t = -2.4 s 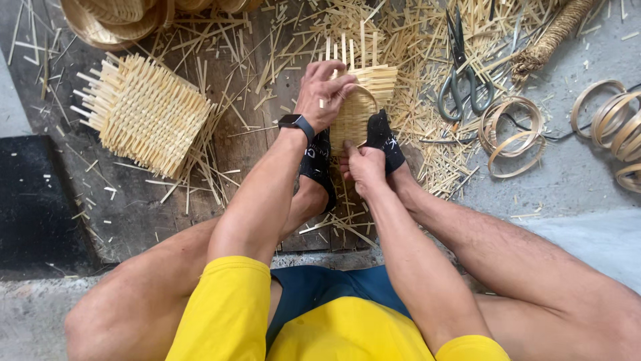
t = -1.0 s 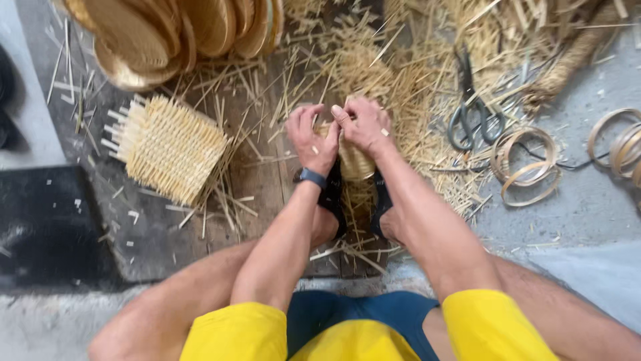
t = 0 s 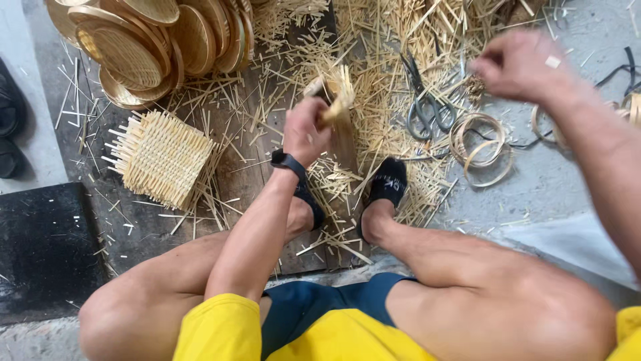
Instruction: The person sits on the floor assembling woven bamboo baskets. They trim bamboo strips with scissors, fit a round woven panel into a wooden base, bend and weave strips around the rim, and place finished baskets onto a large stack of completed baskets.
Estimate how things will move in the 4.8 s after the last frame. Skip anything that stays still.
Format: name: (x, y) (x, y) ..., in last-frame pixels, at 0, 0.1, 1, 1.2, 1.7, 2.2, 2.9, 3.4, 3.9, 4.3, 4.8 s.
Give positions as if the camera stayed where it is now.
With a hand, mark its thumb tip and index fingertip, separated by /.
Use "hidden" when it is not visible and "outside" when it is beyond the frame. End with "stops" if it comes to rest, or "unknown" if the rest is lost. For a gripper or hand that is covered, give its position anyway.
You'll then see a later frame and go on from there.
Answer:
large metal scissors: (423, 97) (423, 97) (411, 135) (384, 131) (373, 124) (364, 124) (374, 122) (362, 122) (369, 122) stops
round wooden base with block handle: (325, 98) (329, 110) (330, 130) (326, 135) (330, 135) (328, 141) (322, 139) (320, 136) (321, 134) (324, 134) (318, 137)
woven bamboo panel: (340, 98) (343, 111) (349, 125) (342, 130) (339, 130) (333, 137) (323, 131) (323, 131) hidden hidden hidden
left hand: (321, 127)/(319, 113) (320, 135)/(325, 131) (333, 151)/(345, 122) (341, 151)/(321, 125) (336, 152)/(332, 124) (319, 154)/(335, 135) (308, 149)/(322, 119) (330, 155)/(321, 120) (323, 156)/(333, 125) (317, 156)/(326, 119) (312, 161)/(326, 136)
right hand: (474, 69)/(485, 67) (447, 96)/(454, 90) (400, 146)/(420, 145) (386, 147)/(406, 131) (381, 136)/(398, 122) (381, 125)/(390, 120) (384, 131)/(397, 118) (377, 133)/(388, 118) (387, 129)/(394, 123) (384, 130)/(394, 121) (389, 128)/(396, 123)

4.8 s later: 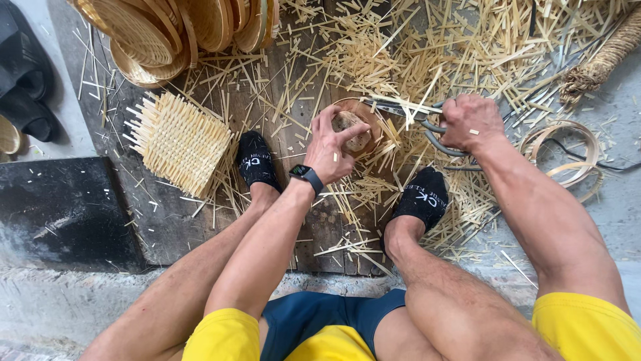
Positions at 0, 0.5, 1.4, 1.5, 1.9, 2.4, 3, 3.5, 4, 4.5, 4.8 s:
large metal scissors: (419, 112) (434, 110) (479, 68) (472, 79) stops
round wooden base with block handle: (353, 127) (357, 129) (345, 124) (356, 133) (374, 144) (363, 139) (366, 134) (367, 127) (387, 118) (383, 112) (409, 128)
woven bamboo panel: hidden hidden hidden hidden (375, 142) (363, 138) (366, 134) (367, 127) (387, 104) (383, 97) (307, 62)
thin bamboo ring: hidden hidden hidden hidden (375, 142) (363, 138) (366, 134) (367, 127) (387, 104) (383, 97) (307, 62)
left hand: (342, 158)/(362, 131) (358, 156)/(369, 134) (330, 95)/(321, 89) (346, 109)/(343, 98) (370, 114)/(368, 106) (339, 128)/(334, 124) (340, 137)/(342, 138) (348, 138)/(352, 135) (372, 99)/(374, 88) (370, 76)/(375, 81) (259, 8)/(285, 44)
right hand: (444, 122)/(454, 116) (444, 125)/(463, 128) (473, 90)/(489, 93) (446, 118)/(476, 97) (393, 129)/(397, 129) (390, 146)/(389, 144) (390, 145)/(390, 142) (385, 142)/(387, 143) (372, 119)/(379, 121) (378, 109)/(390, 105) (435, 121)/(405, 113)

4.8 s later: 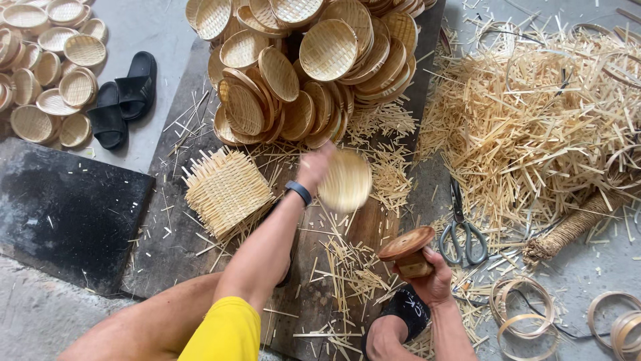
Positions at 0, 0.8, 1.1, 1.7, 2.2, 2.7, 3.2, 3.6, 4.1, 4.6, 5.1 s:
round wooden base with block handle: (409, 251) (371, 231) (370, 231) hidden hidden hidden hidden hidden hidden hidden hidden
woven bamboo panel: (227, 191) (227, 191) (225, 180) (370, 238) (365, 243) (374, 253) stops
thin bamboo ring: (531, 338) (531, 338) (531, 338) (531, 338) (531, 338) outside (461, 337) (413, 317) (383, 246) (372, 229) (369, 241)
left hand: (330, 140)/(334, 164) (274, 184)/(275, 162) (247, 211)/(241, 201) (359, 277)/(377, 264) (337, 236)/(335, 229) (302, 220)/(287, 204) (425, 214)/(439, 248) (370, 202)/(371, 245) (355, 187)/(359, 204) (341, 185)/(346, 199) (345, 228)/(343, 222)
right hand: (429, 252)/(407, 239) (383, 242)/(378, 240) (387, 245)/(381, 245) (402, 246)/(397, 240) (382, 250)/(388, 246) outside (443, 277)/(448, 274) (382, 243)/(389, 242) (432, 207)/(413, 222) (409, 224)/(407, 223) (396, 240)/(399, 235)

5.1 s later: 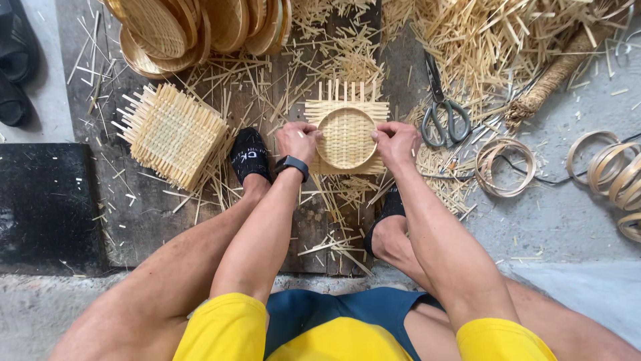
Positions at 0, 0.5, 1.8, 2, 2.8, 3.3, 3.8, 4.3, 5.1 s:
large metal scissors: (440, 103) (440, 103) (440, 103) (440, 103) (440, 103) (436, 103) (433, 137) (405, 161) (394, 135)
woven bamboo panel: (347, 132) (347, 136) (355, 134) (356, 133) (354, 143) (371, 125) (377, 124) (369, 124) (370, 126)
left hand: (319, 132)/(315, 127) (316, 131)/(311, 129) (354, 111)/(354, 109) (354, 108)/(352, 111) (355, 122)/(352, 104) (346, 155)/(338, 132) (347, 146)/(364, 116) (363, 152)/(350, 115) (366, 153)/(360, 119)
right hand: (375, 131)/(377, 125) (371, 131)/(373, 127) (340, 172)/(339, 184) (340, 172)/(340, 188) (490, 77)/(495, 87) (434, 137)/(452, 123) (419, 162)/(425, 154) (389, 176)/(395, 188) (414, 147)/(426, 142)

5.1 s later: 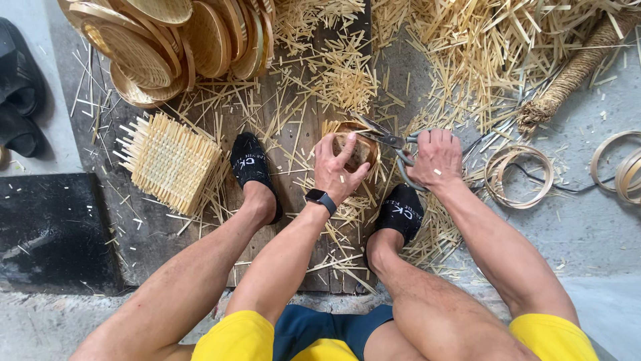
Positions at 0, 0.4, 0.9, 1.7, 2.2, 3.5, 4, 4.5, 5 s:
large metal scissors: (396, 143) (400, 141) (406, 145) (387, 141) (388, 141) (402, 141) (444, 122) stops
round wooden base with block handle: (353, 150) (350, 149) (351, 151) (343, 156) (343, 152) (344, 152) (350, 167) (351, 173) (347, 173)
woven bamboo panel: (359, 148) (356, 147) (356, 145) (346, 152) (346, 149) hidden (350, 166) (351, 172) (347, 173)
left hand: (365, 166)/(355, 132) (355, 171)/(361, 138) (359, 171)/(342, 129) (343, 170)/(353, 143) (352, 172)/(356, 153) (329, 168)/(351, 142) (342, 144)/(331, 128) (343, 150)/(338, 145) (329, 176)/(334, 178)
right hand: (418, 154)/(431, 149) (410, 153)/(429, 143) (414, 161)/(435, 146) (408, 154)/(421, 139) (408, 151)/(420, 142) (422, 151)/(431, 147) (392, 159)/(402, 150) (371, 158)/(374, 159) (372, 175)/(373, 180)

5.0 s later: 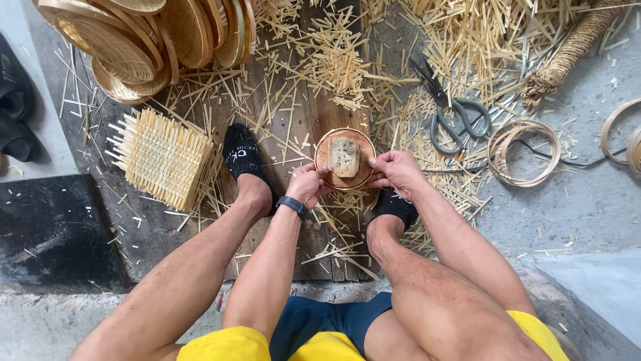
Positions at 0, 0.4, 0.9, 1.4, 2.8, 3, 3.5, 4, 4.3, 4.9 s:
round wooden base with block handle: (345, 158) (346, 154) (357, 145) (384, 138) (333, 128) (333, 128) hidden hidden hidden hidden
woven bamboo panel: (345, 158) (346, 154) (357, 130) (218, 0) hidden hidden hidden hidden hidden hidden
thin bamboo ring: (345, 158) (346, 154) (357, 130) (218, 0) hidden hidden hidden hidden hidden hidden
woven bamboo panel: (162, 158) (162, 158) (162, 158) (162, 158) (95, 111) (168, 89) (334, 137) (330, 143) stops
thin bamboo ring: hidden hidden (525, 147) (525, 147) (525, 147) (525, 147) (525, 147) (525, 147) (534, 144) (453, 228)
left hand: (326, 162)/(332, 164) (329, 158)/(333, 157) (347, 115)/(348, 121) (151, 26)/(192, 9) (105, 120)/(106, 122) (215, 119)/(214, 142) (310, 141)/(297, 132) (295, 152)/(277, 139) (273, 121)/(244, 108) (397, 140)/(411, 121)
right hand: (370, 159)/(372, 163) (368, 159)/(372, 162) (351, 154)/(363, 151) (399, 140)/(388, 126) (384, 123)/(377, 125) (393, 115)/(377, 118) (368, 138)/(373, 130) (490, 141)/(499, 140) (506, 165)/(510, 163) (437, 179)/(434, 150)

